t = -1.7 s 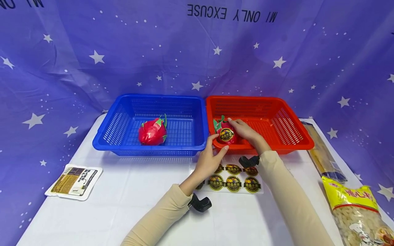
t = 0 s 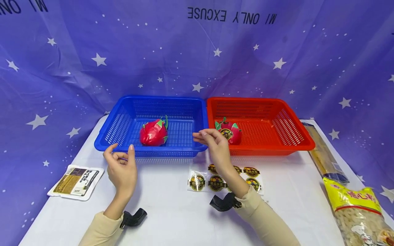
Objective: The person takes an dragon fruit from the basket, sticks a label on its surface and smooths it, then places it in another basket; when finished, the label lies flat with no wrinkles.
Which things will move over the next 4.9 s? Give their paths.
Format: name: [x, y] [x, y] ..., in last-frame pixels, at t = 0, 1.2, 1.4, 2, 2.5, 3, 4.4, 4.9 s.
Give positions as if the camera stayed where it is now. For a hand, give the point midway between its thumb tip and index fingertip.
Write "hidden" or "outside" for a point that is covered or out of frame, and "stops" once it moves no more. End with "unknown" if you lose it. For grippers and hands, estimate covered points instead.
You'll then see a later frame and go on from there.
pink dragon fruit: [154, 133] [154, 133] [154, 133] [151, 135] [151, 135] [150, 135] [158, 136] [196, 191]
right hand: [199, 132] [155, 111] [157, 112] [163, 121] [154, 124] [151, 128] [162, 124] [198, 180]

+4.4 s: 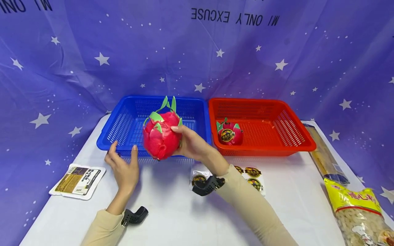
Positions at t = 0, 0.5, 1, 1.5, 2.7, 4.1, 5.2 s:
pink dragon fruit: [162, 135] [199, 191] [207, 217] stops
left hand: [123, 145] [122, 145] [123, 145] [122, 145] [118, 149] [197, 167] [200, 166]
right hand: [165, 124] [200, 180] [209, 207] [205, 210] [221, 188] [222, 163] [218, 165]

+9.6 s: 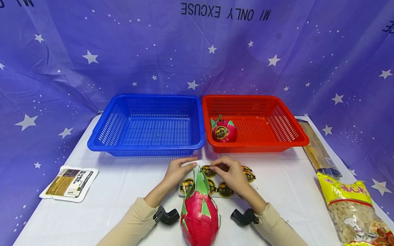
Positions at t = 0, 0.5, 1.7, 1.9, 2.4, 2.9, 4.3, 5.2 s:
pink dragon fruit: [200, 217] [200, 217] [200, 217] [200, 217] [200, 217] [202, 218] [202, 196] [204, 197]
round black and gold label: [209, 171] [209, 168] [217, 166] [217, 167] [220, 174] [218, 191] [206, 208] [207, 211]
left hand: [196, 162] [195, 162] [188, 161] [187, 166] [196, 202] [200, 208] [203, 181] [203, 182]
right hand: [210, 168] [211, 166] [221, 162] [222, 164] [223, 172] [224, 186] [209, 203] [210, 206]

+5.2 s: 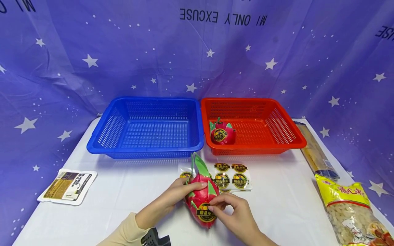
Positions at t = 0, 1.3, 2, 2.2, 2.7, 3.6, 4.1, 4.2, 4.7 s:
round black and gold label: [206, 213] [210, 206] [210, 204] [210, 204] [207, 202] [209, 203] [209, 202] [209, 202] [211, 204]
right hand: [209, 208] [211, 194] [212, 190] [213, 189] [216, 189] [214, 190] [211, 191] [210, 192] [208, 194]

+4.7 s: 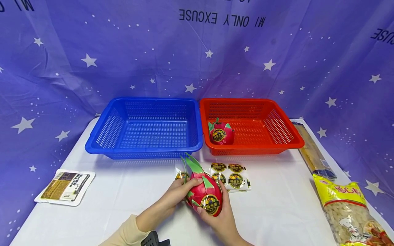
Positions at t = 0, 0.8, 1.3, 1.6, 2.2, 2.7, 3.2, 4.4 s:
pink dragon fruit: [205, 195] [206, 197] [207, 204] [210, 206] [231, 201] [255, 189] [264, 143] [247, 132]
round black and gold label: [210, 204] [211, 208] [210, 219] [213, 220] [237, 218] [259, 202] [267, 152] [247, 136]
left hand: [199, 183] [200, 184] [206, 188] [208, 188] [211, 156] [217, 139] stops
right hand: [207, 194] [216, 180] [213, 187] [212, 190] [237, 185] [264, 176] [276, 134] [246, 127]

